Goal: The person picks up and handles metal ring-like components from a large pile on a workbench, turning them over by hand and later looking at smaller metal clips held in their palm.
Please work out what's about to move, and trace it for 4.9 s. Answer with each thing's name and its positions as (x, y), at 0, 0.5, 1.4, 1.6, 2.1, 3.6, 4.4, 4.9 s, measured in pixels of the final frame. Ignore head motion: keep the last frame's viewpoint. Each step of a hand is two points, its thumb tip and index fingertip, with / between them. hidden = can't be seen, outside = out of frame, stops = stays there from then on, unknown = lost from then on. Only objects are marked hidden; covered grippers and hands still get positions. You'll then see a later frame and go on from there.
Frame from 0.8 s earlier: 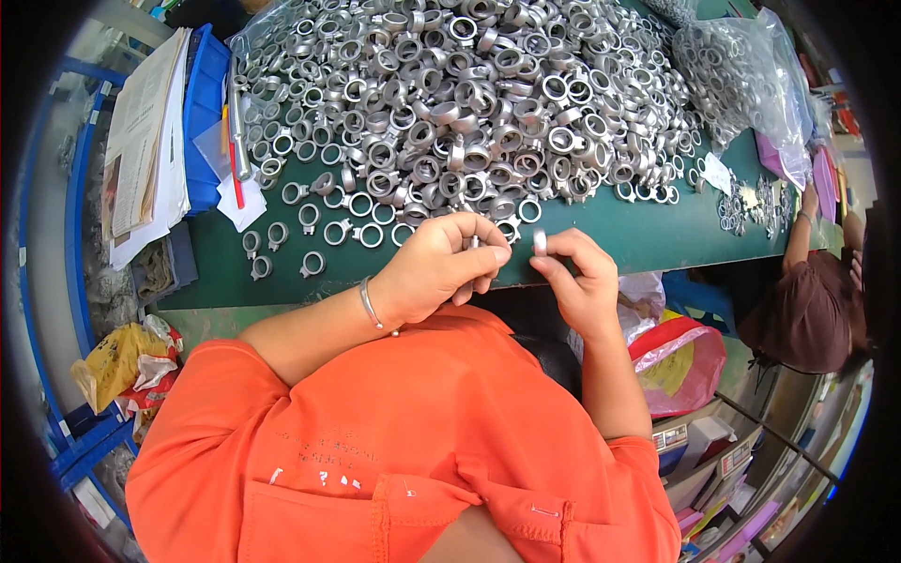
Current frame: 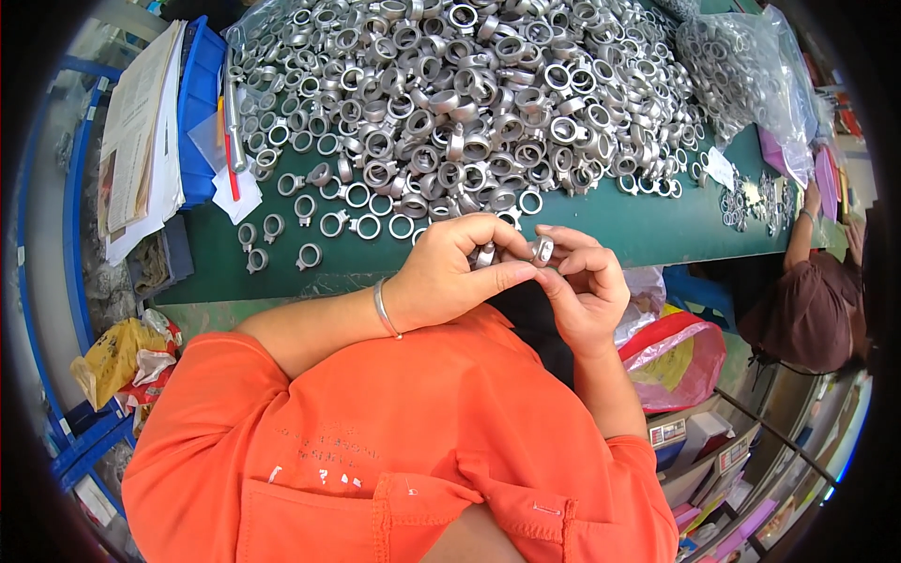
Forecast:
bunch of silver metal rings: (483, 256) (469, 276) (486, 254) (490, 262) (449, 273) (453, 275) (474, 256) (469, 273)
silver metal ring: (543, 251) (495, 264) hidden hidden hidden hidden hidden hidden
silver metal ring: (529, 203) (529, 203) (540, 249) (544, 245) (478, 266) hidden hidden hidden
silver metal ring: hidden hidden hidden hidden (508, 197) (513, 230) (527, 250) (527, 250)
left hand: (524, 270)/(523, 257) (496, 209)/(521, 244) (519, 261)/(523, 249) (517, 246)/(523, 237) (483, 232)/(484, 239) (475, 248)/(486, 251) (510, 272)/(511, 259) (494, 244)/(509, 251)
right hand: (539, 273)/(562, 266) (514, 295)/(526, 283) (547, 254)/(538, 221) (528, 263)/(555, 232) (520, 204)/(527, 191) (516, 230)/(525, 211) (559, 224)/(533, 210) (517, 275)/(539, 244)

